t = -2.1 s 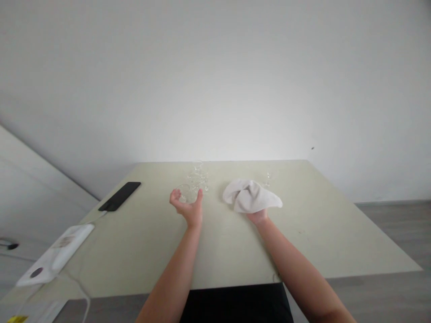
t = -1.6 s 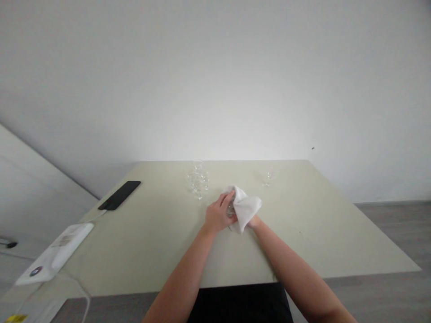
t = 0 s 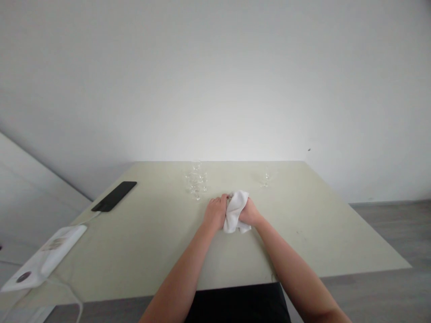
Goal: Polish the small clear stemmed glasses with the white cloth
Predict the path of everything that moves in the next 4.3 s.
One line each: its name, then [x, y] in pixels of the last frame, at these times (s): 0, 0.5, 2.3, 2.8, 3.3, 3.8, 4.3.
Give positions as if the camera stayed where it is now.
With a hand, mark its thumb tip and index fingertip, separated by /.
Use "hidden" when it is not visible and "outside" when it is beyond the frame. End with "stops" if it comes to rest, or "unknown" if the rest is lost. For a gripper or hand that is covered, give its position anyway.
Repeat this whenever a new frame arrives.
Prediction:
white cloth: [236, 212] [235, 213] [239, 215] [240, 216] [242, 208] [235, 215] [237, 221]
small clear stemmed glass: hidden hidden [230, 213] [232, 213] [223, 196] [221, 194] [223, 198]
left hand: [225, 206]/[227, 199] [225, 208]/[226, 202] [236, 219]/[231, 209] [239, 219]/[231, 209] [228, 197]/[227, 197] [224, 195]/[222, 191] [219, 194]/[226, 190]
right hand: [230, 212]/[230, 205] [230, 213]/[229, 209] [237, 214]/[236, 214] [239, 214]/[239, 214] [235, 204]/[233, 200] [229, 208]/[228, 209] [229, 208]/[225, 210]

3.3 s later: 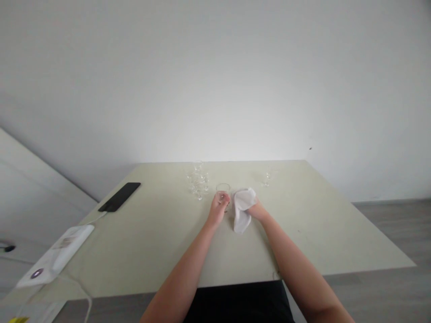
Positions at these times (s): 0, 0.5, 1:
white cloth: [242, 207] [236, 215] [238, 220]
left hand: [228, 196]/[227, 197] [225, 195]/[223, 191] [220, 194]/[227, 190]
right hand: [236, 204]/[233, 199] [230, 208]/[229, 208] [230, 208]/[226, 210]

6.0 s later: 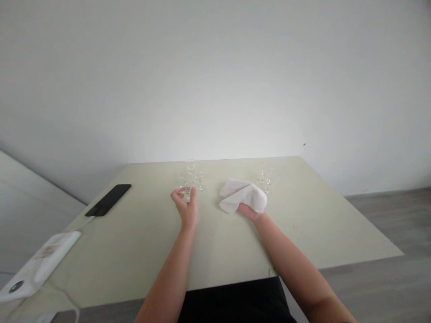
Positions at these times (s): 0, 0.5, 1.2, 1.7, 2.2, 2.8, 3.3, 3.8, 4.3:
white cloth: [242, 196] [230, 204] [232, 214] [233, 214] [232, 214] [218, 209] [219, 207] [226, 213] [231, 215]
left hand: [194, 190]/[183, 188] [221, 204]/[223, 197] [219, 204]/[220, 202] stops
right hand: [249, 188]/[236, 190] [226, 201]/[224, 198] [225, 207]/[222, 206] [226, 204]/[223, 204] [226, 206]/[223, 205] [222, 216]/[218, 200] [223, 215]/[220, 203] [224, 210]/[221, 201] [229, 212]/[229, 213]

